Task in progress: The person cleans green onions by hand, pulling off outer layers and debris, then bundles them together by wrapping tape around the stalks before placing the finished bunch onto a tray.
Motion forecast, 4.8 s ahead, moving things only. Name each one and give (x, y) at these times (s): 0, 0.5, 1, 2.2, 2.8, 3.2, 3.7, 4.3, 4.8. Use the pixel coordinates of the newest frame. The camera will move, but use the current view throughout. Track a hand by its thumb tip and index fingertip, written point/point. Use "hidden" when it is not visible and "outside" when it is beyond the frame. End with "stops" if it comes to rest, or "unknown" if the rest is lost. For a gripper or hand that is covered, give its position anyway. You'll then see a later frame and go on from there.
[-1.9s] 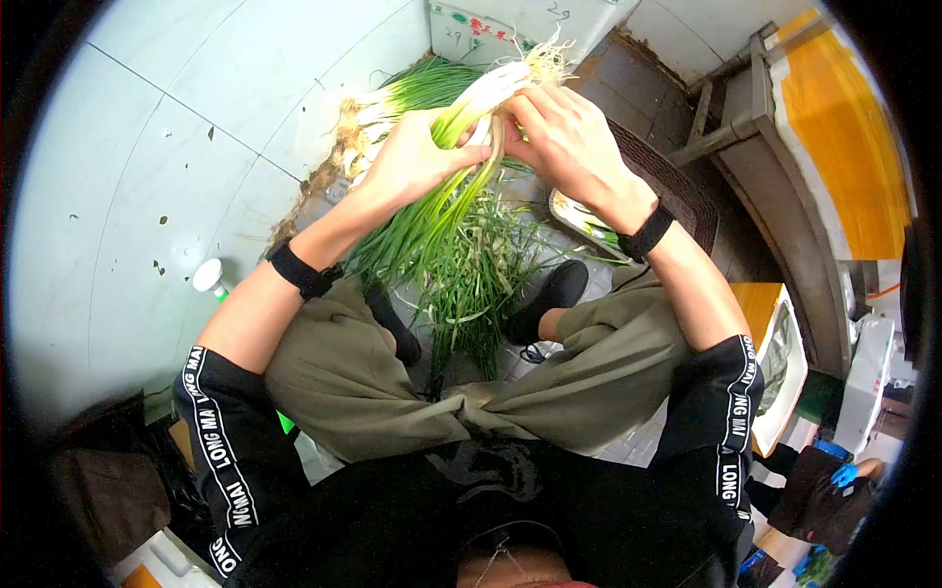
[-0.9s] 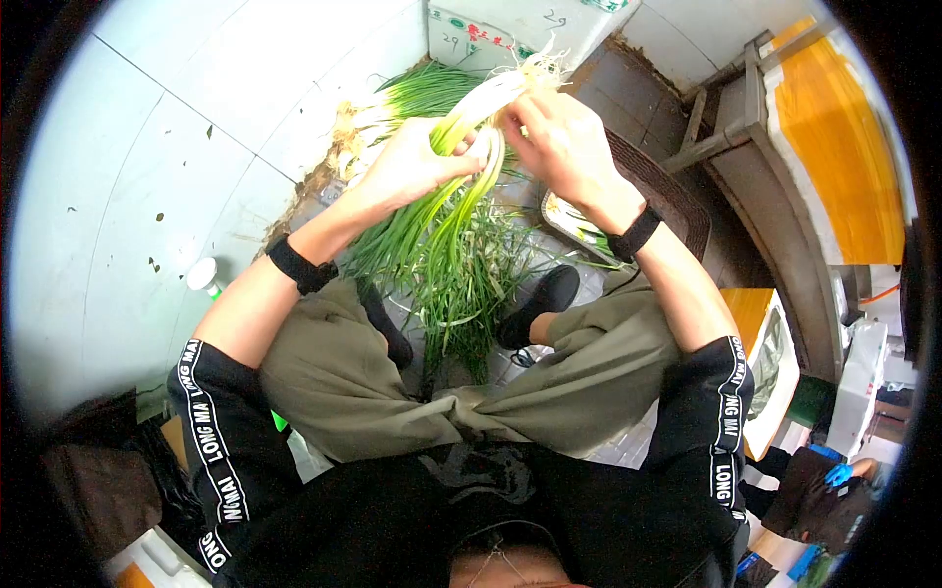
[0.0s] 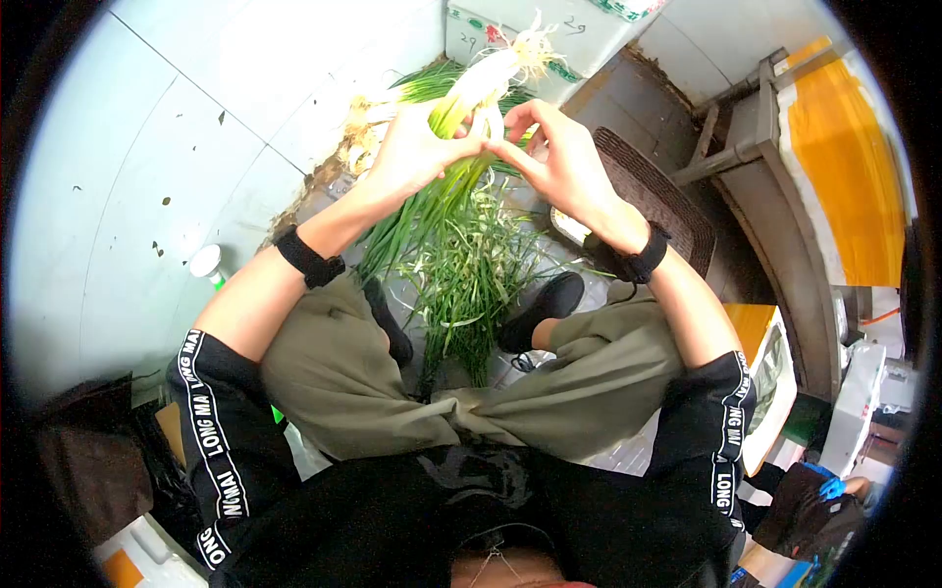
bunch of green onions: (461, 141) (461, 136) (461, 136) (434, 147) (442, 147) (441, 145) (396, 138) (331, 142) (394, 155)
roll of clear tape: (540, 148) (535, 154) hidden hidden hidden hidden hidden hidden (460, 178)
left hand: (485, 137)/(475, 118) (481, 114)/(475, 101) (486, 116)/(474, 106) (461, 94)/(454, 94) (461, 92)/(456, 90) (459, 91)/(454, 89) (407, 81)/(401, 79) (331, 93)/(340, 94) (405, 94)/(407, 85)
right hand: (494, 141)/(515, 127) (495, 151)/(503, 133) (494, 145)/(497, 133) (487, 155)/(497, 139) (485, 166)/(488, 156) (484, 168)/(490, 162) (528, 187)/(540, 185) (542, 214)/(548, 212) (402, 157)/(423, 126)

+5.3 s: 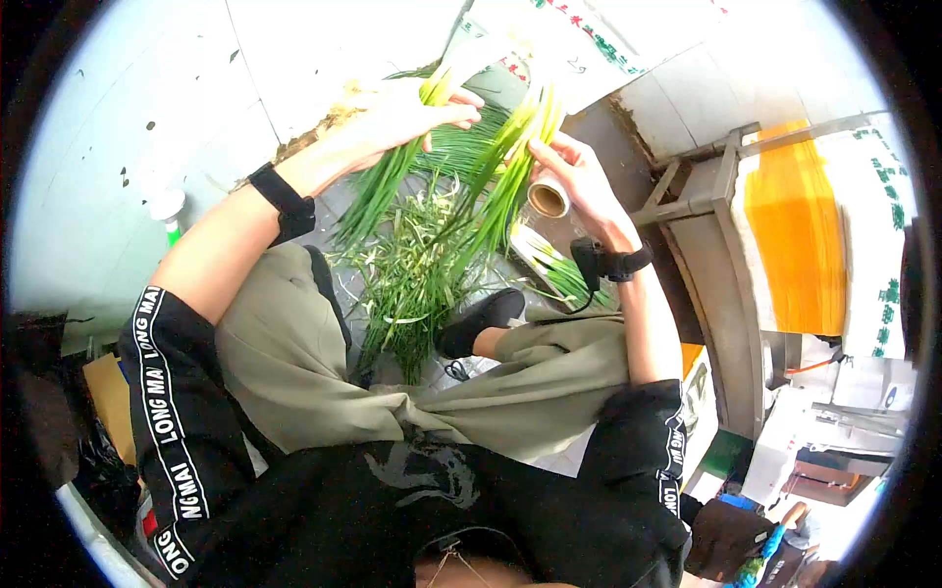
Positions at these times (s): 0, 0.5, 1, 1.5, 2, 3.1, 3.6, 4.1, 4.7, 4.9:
bunch of green onions: (493, 135) (502, 151) (493, 169) (489, 173) (477, 168) (469, 165) (462, 169) (456, 163) stops
roll of clear tape: (549, 196) (566, 192) (557, 200) (547, 203) (534, 193) (528, 192) (525, 185) (515, 177) (525, 181) (530, 187)
left hand: (475, 108)/(478, 100) (467, 75)/(468, 71) (511, 147)/(507, 131) (515, 158)/(507, 140) (507, 143)/(502, 137) (510, 142)/(494, 136) (493, 127)/(487, 133) (494, 123)/(482, 132) (489, 125)/(475, 130) (485, 125)/(473, 130)
right hand: (532, 142)/(519, 144) (558, 138)/(540, 146) (544, 143)/(524, 145) (532, 149)/(516, 153) (519, 145)/(536, 123) (513, 141)/(510, 126) (490, 165)/(508, 152) (486, 156)/(495, 148) (492, 167)/(498, 165) (496, 176)/(506, 173)

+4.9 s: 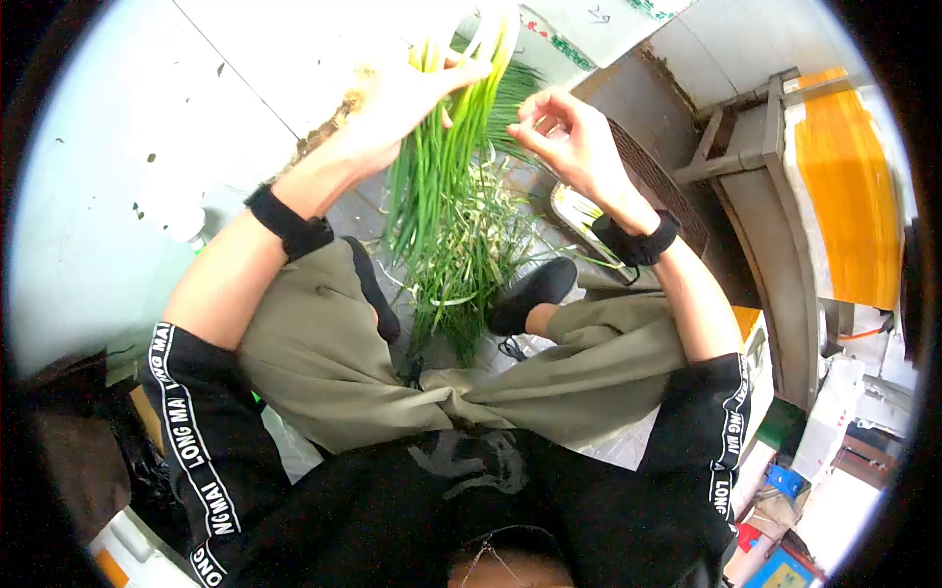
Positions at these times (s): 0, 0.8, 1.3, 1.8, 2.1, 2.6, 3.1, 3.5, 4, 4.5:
bunch of green onions: (453, 121) (411, 101) (504, 123) (569, 127) (518, 120) (472, 102) (472, 100) (486, 138) (472, 131) (477, 124)
roll of clear tape: (556, 134) (563, 156) (567, 172) (636, 159) (588, 166) (578, 152) (569, 138) (560, 127) (581, 134) (582, 124)
left hand: (486, 66)/(476, 75) (406, 25)/(416, 28) (488, 38)/(494, 42) (459, 30)/(470, 29) (481, 21)/(476, 18) (504, 41)/(497, 33) (498, 45)/(495, 53) (534, 122)/(523, 112) (506, 97)/(532, 96) (515, 104)/(536, 104)
right hand: (513, 124)/(526, 119) (501, 161)/(495, 152) (535, 121)/(518, 107) (614, 106)/(592, 95) (550, 120)/(542, 105) (505, 124)/(526, 123) (481, 138)/(510, 117) (543, 53)/(536, 65) (561, 68)/(548, 54) (577, 61)/(566, 61)

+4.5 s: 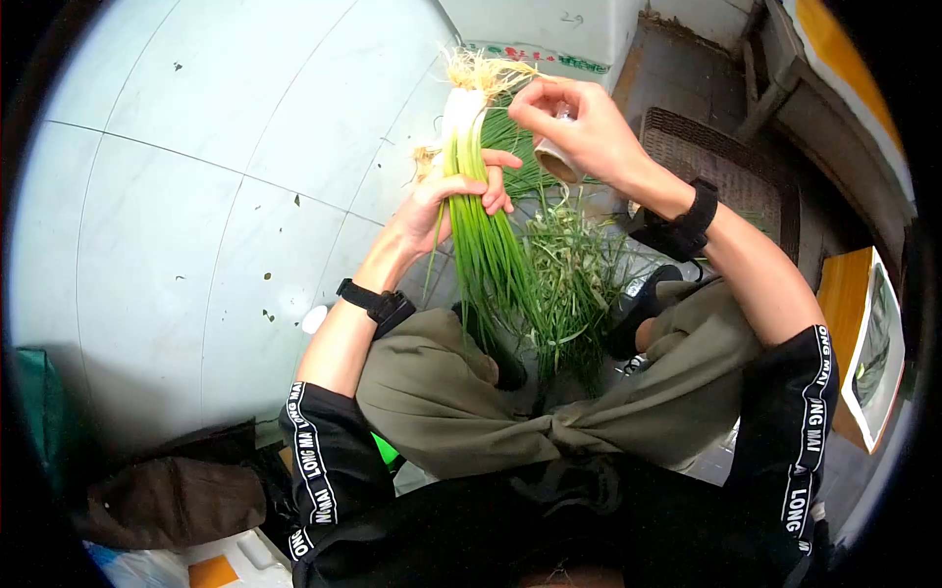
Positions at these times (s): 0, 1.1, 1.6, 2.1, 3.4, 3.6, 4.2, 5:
bunch of green onions: (471, 203) (471, 208) (470, 207) (488, 225) (448, 213) (467, 202) (500, 196) (498, 173)
roll of clear tape: (558, 159) hidden (545, 236) (536, 228) (547, 211) (545, 172) (541, 186) (595, 118)
left hand: (486, 176)/(516, 161) (448, 139)/(462, 142) (459, 139)/(465, 145) (448, 152)/(451, 148) (401, 121)/(413, 127) (484, 149)/(485, 154) (534, 194)/(511, 150) (524, 201)/(522, 190)
right hand: (517, 111)/(519, 111) (591, 219)/(580, 215) (482, 212)/(491, 188) (484, 216)/(482, 201) (488, 171)/(487, 169) (492, 126)/(497, 128) (484, 145)/(496, 145) (555, 68)/(555, 80)

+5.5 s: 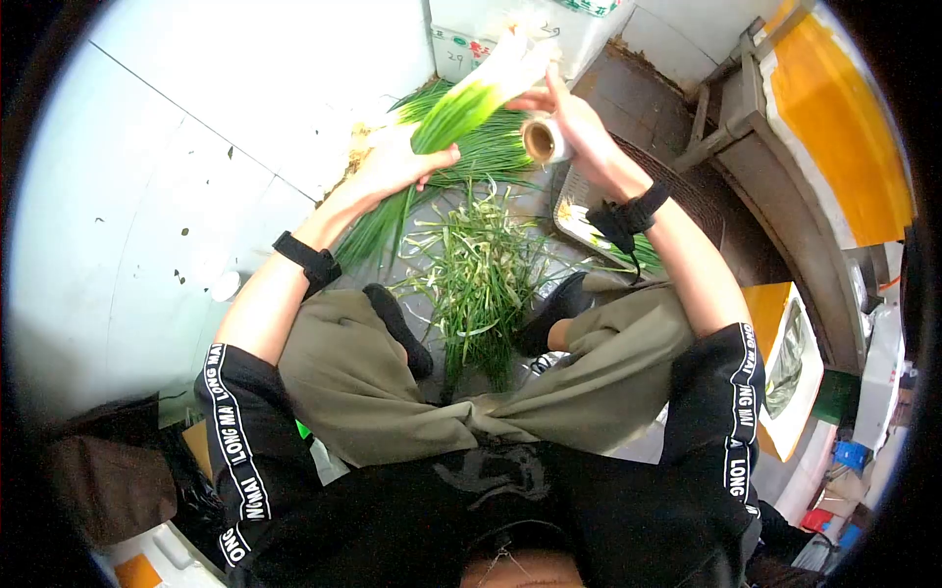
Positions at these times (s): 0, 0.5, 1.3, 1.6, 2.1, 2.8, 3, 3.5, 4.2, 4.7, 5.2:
bunch of green onions: (439, 135) (449, 148) (412, 132) (411, 127) (446, 129) (431, 137) (431, 136) (460, 154) (430, 136) (454, 172) (439, 145)
roll of clear tape: (545, 140) (492, 187) (518, 160) (517, 160) (493, 147) (484, 159) (476, 150) (463, 119) (407, 93) (439, 117) (446, 132)
left hand: (460, 152)/(450, 152) (482, 156)/(478, 155) (434, 144)/(437, 134) (450, 135)/(444, 128) (478, 135)/(473, 136) (445, 151)/(432, 127) (440, 151)/(419, 130) (475, 173)/(452, 140) (415, 107)/(424, 148) (466, 205)/(462, 192) (442, 169)/(439, 140)
right hand: (546, 67)/(516, 93) (480, 99)/(459, 118) (491, 153)/(493, 163) (500, 140)/(487, 147) (479, 128)/(468, 128) (453, 164)/(469, 167) (456, 168)/(474, 150) (438, 132)/(460, 114) (509, 160)/(495, 123) (471, 144)/(459, 116) (464, 152)/(460, 129)

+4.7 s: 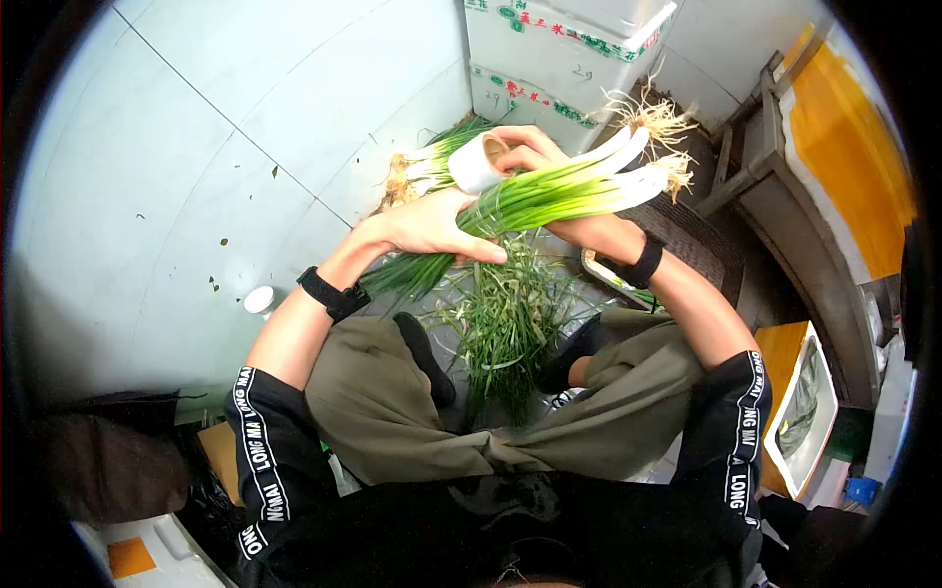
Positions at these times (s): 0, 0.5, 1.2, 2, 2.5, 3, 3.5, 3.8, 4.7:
bunch of green onions: (490, 215) (476, 186) (459, 175) (474, 161) (494, 197) (498, 192) (491, 175) (477, 159) (492, 198)
roll of clear tape: (478, 162) (484, 176) (492, 195) (447, 132) (480, 150) (505, 159) (508, 169) (509, 175) (516, 193)
left hand: (501, 246)/(497, 234) (478, 210)/(476, 182) (444, 188)/(434, 162) (464, 148)/(461, 146) (473, 149)/(510, 180) (508, 218)/(496, 168) (506, 189)/(490, 159) (498, 168)/(479, 151) (468, 129)/(474, 131)
right hand: (507, 188)/(496, 162) (499, 194)/(496, 172) (468, 208)/(487, 182) (511, 238)/(511, 227) (500, 179)/(503, 123) (506, 182)/(506, 158) (501, 185)/(498, 169) (493, 174)/(487, 153) (489, 199)/(501, 186)

